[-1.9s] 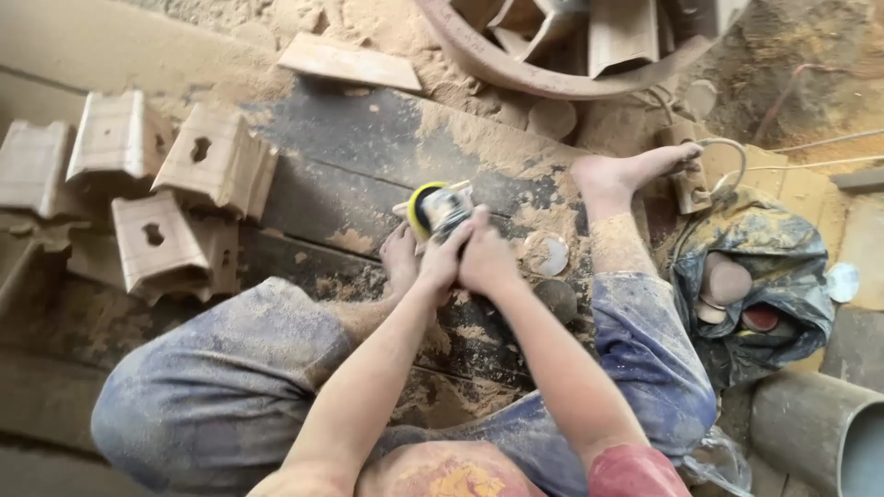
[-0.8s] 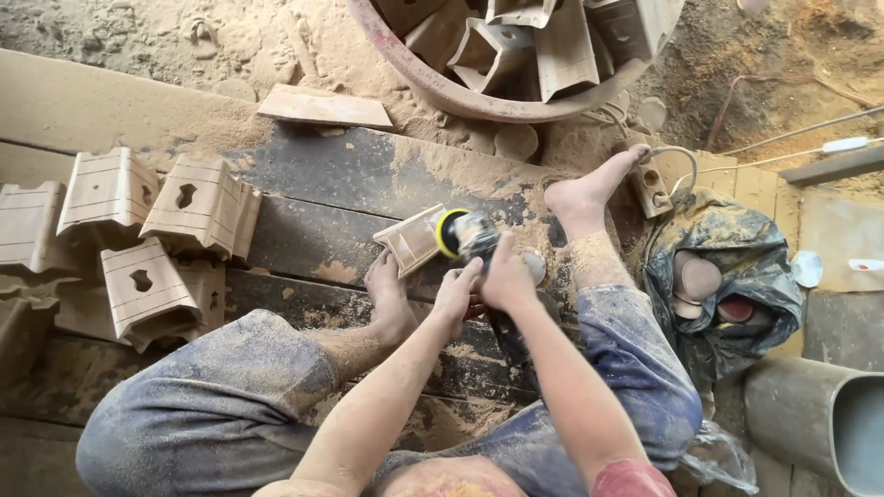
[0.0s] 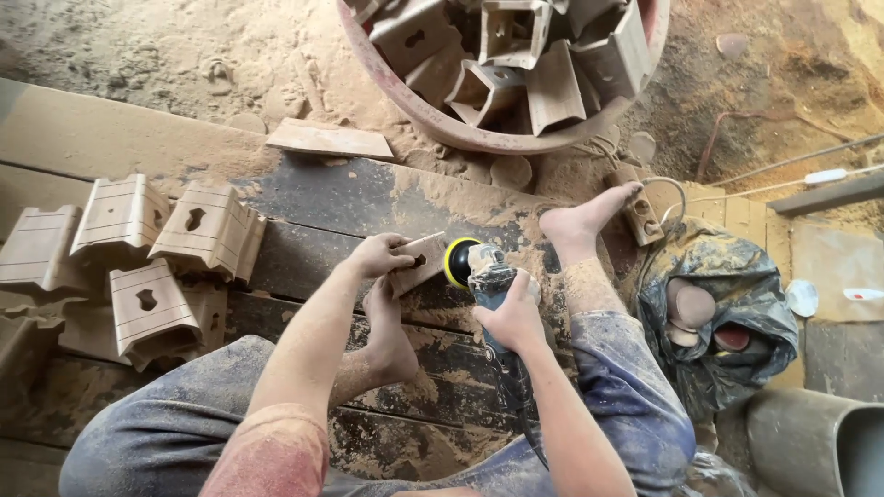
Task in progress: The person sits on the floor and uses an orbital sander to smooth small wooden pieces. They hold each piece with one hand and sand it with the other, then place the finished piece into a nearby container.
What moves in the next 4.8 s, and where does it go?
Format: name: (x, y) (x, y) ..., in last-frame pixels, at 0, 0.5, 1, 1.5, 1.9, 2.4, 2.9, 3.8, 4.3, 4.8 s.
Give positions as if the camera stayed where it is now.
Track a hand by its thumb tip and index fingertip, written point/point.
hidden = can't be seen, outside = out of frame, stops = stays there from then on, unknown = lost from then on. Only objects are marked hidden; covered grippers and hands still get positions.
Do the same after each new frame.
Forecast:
blue sander with yellow disc: (492, 280) (405, 254) (406, 260) (414, 272) (419, 275) (422, 271) (419, 252) (543, 284) (504, 280) (422, 263)
carved hollow wooden piece: (417, 264) (395, 249) (395, 249) (395, 249) (395, 249) (395, 249) (395, 249) (423, 271) (423, 275) (403, 266)
left hand: (414, 263)/(413, 245) (411, 248)/(400, 271) (436, 248)/(425, 272) (440, 262)/(440, 277) (445, 273)/(446, 284) (451, 270)/(450, 281) (449, 245)/(445, 266) (433, 275)/(421, 237) (416, 265)/(414, 252) (442, 266)/(432, 285)
right hand: (476, 311)/(513, 277) (417, 282)/(431, 256) (421, 280)/(433, 260) (430, 293)/(441, 269) (432, 296)/(447, 276) (439, 298)/(451, 274) (435, 276)/(446, 258) (519, 297)/(561, 280) (478, 305)/(523, 278) (430, 292)/(449, 268)

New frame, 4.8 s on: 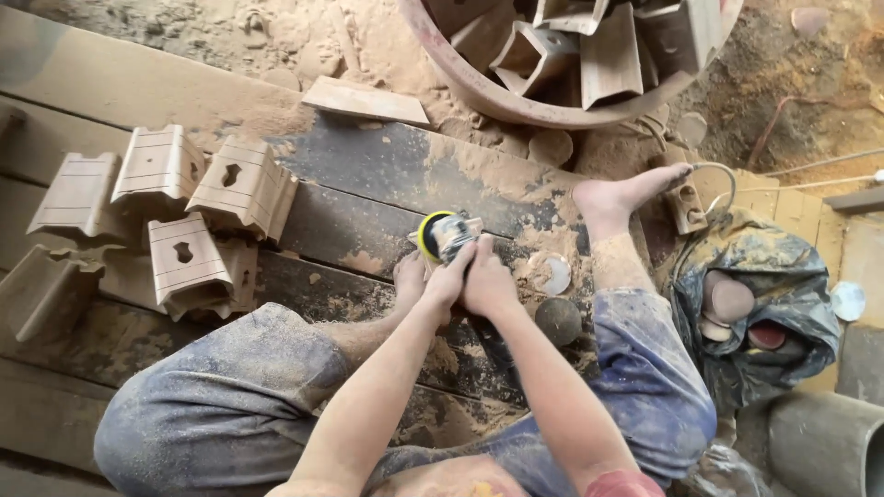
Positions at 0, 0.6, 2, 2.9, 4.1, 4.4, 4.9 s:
blue sander with yellow disc: (454, 240) (485, 247) (583, 296) (557, 309) (570, 297) (560, 287) (453, 247)
carved hollow wooden piece: (450, 237) (450, 237) (450, 222) (192, 440) hidden hidden hidden
carved hollow wooden piece: (188, 262) (188, 262) (188, 262) (188, 262) (447, 219) (457, 249) (446, 249)
left hand: (477, 245)/(462, 263) (515, 250)/(496, 268) (447, 246)/(441, 196) (226, 421)/(187, 408) (434, 261)/(439, 200) (439, 282)/(455, 224) (464, 259)/(460, 275)
right hand: (461, 270)/(481, 247) (498, 267)/(509, 257) (571, 309)/(578, 290) (563, 301)/(542, 287) (555, 307)/(581, 284) (535, 301)/(570, 281) (453, 279)/(474, 239)

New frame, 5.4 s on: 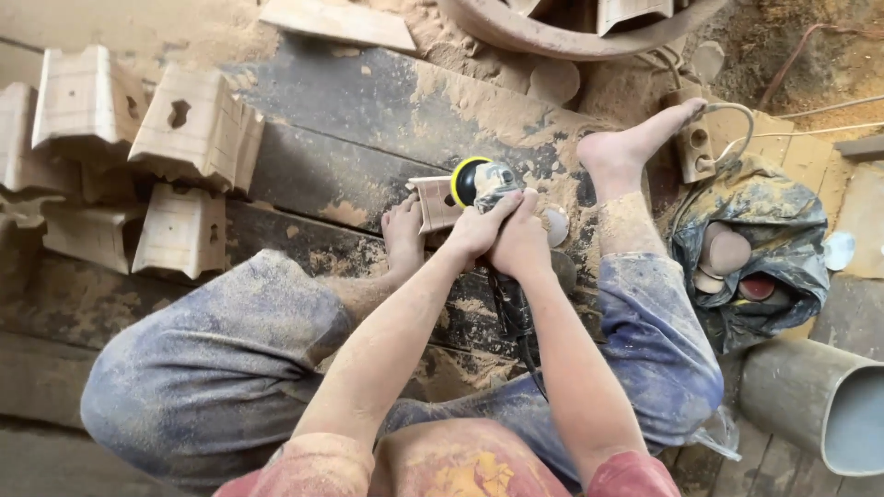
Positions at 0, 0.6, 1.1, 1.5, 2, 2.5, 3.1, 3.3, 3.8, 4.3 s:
blue sander with yellow disc: (496, 189) (479, 194) (476, 209) (514, 215) (514, 194) (507, 183) (510, 205) (459, 219) (556, 245) (505, 212)
carved hollow wooden piece: (443, 202) (443, 202) (443, 202) (443, 202) (443, 202) (443, 202) (443, 202) (443, 202) (464, 194) (435, 197)
left hand: (537, 194)/(495, 210) (518, 199)/(494, 221) (518, 217)/(501, 233) (551, 228)/(518, 237) (555, 203)/(513, 216) (543, 189)/(506, 208) (548, 217)/(520, 228) (499, 223)/(481, 234) (439, 218)/(450, 177) (427, 201)/(411, 192)
right hand: (494, 226)/(522, 202) (489, 227)/(507, 200) (489, 242)/(507, 222) (514, 252)/(539, 230) (517, 228)/(539, 206) (514, 216)/(535, 192) (511, 240)/(534, 219) (471, 245)/(485, 222) (530, 268)/(579, 243) (488, 244)/(529, 207)

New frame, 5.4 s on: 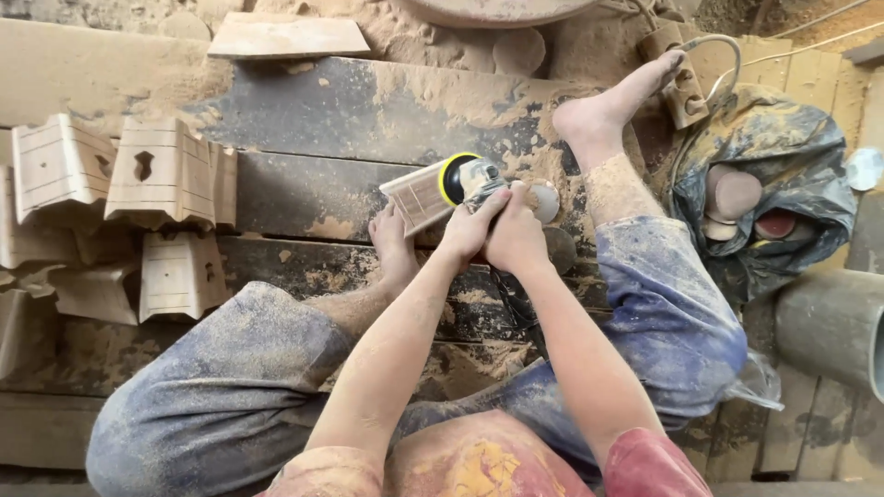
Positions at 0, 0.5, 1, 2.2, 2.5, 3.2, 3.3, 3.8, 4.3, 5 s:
blue sander with yellow disc: (483, 188) (487, 195) (479, 193) (460, 204) (464, 211) (534, 222) (522, 215) (414, 192) (420, 192) (467, 197)
left hand: (523, 192)/(503, 206) (523, 200)/(506, 209) (519, 198)/(500, 211) (501, 205)/(483, 216) (465, 223)/(456, 236) (416, 198)/(420, 171) (420, 197)/(419, 174) (445, 186)/(416, 211) (450, 192)/(431, 201) (501, 205)/(486, 211)
right hand: (491, 216)/(509, 195) (497, 228)/(514, 202) (493, 229)/(508, 198) (479, 236)/(487, 210) (468, 260)/(495, 213) (511, 250)/(556, 214) (500, 245)/(546, 207) (428, 224)/(438, 192) (440, 213)/(453, 190) (486, 220)/(497, 199)

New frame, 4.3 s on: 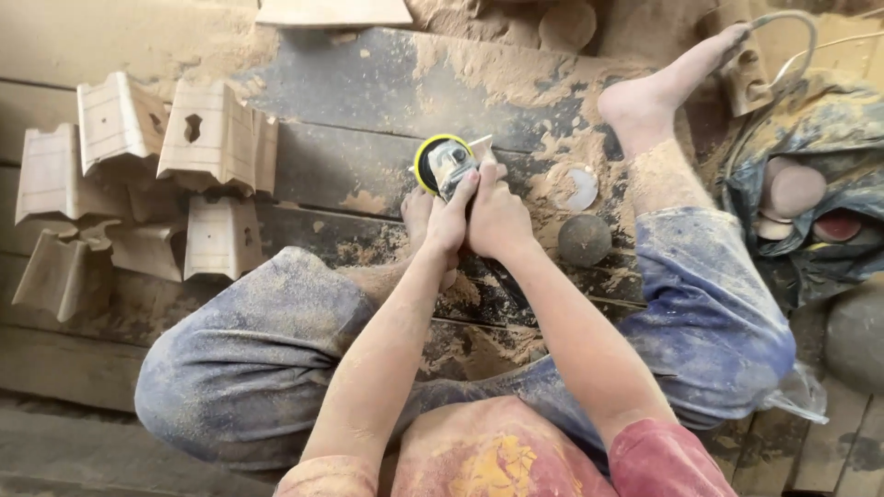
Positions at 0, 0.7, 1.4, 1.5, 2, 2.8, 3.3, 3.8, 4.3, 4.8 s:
blue sander with yellow disc: (454, 171) (502, 178) (461, 205) (486, 189) (475, 172) (566, 181) (574, 207) (450, 179) (482, 162) (502, 172)
carved hollow wooden piece: (467, 156) (467, 156) (467, 156) (467, 156) (467, 156) (454, 176) (463, 180) (460, 173) stops
left hand: (485, 172)/(465, 181) (537, 187)/(520, 194) (497, 206)/(490, 214) (519, 197)/(509, 202) (516, 175)/(499, 191) (508, 215)/(487, 177) (446, 179)/(453, 154) (458, 196)/(441, 188) (524, 163)/(496, 183) (543, 173)/(522, 188)
right hand: (474, 193)/(489, 171) (520, 203)/(533, 183) (476, 226)/(490, 203) (505, 220)/(520, 194) (497, 204)/(510, 174) (541, 208)/(597, 173) (544, 235)/(597, 207) (446, 205)/(472, 174) (502, 197)/(517, 173) (518, 210)/(530, 185)

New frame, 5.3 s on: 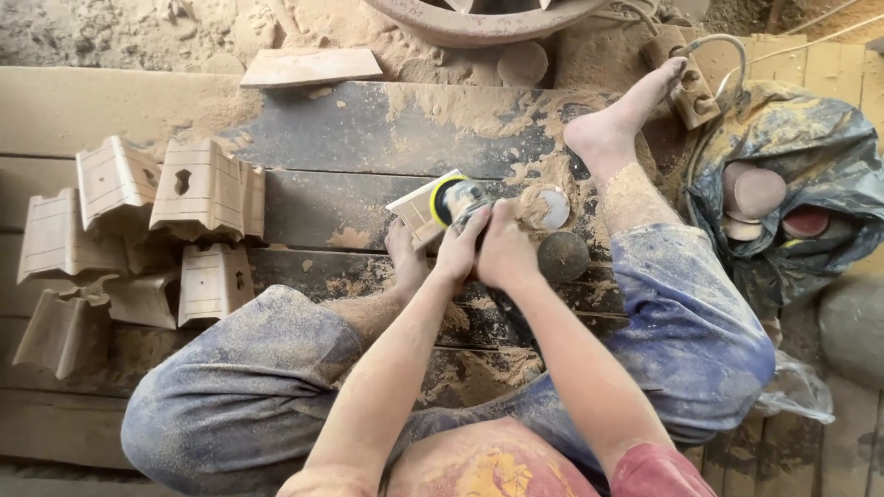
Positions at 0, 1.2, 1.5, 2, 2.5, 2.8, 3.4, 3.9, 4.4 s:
blue sander with yellow disc: (467, 207) (434, 211) (467, 182) (473, 206) (518, 215) (549, 234) (532, 232) (409, 209) (409, 216)
carved hollow wooden piece: (425, 210) (425, 210) (425, 210) (425, 210) (425, 210) (454, 204) (431, 204) (415, 198) (415, 198)
left hand: (498, 207)/(494, 213) (466, 198)/(451, 218) (501, 174)/(487, 191) (501, 211)/(500, 219) (491, 247)/(459, 231) (443, 233)/(448, 186) (413, 207)/(411, 192) (418, 200)/(416, 218) (436, 204)/(423, 217)
right hand: (488, 240)/(496, 220) (455, 246)/(462, 209) (486, 213)/(495, 186) (485, 248)/(500, 221) (501, 250)/(540, 216) (521, 259)/(570, 230) (505, 259)/(551, 228) (414, 256)/(438, 207) (435, 242)/(441, 209)

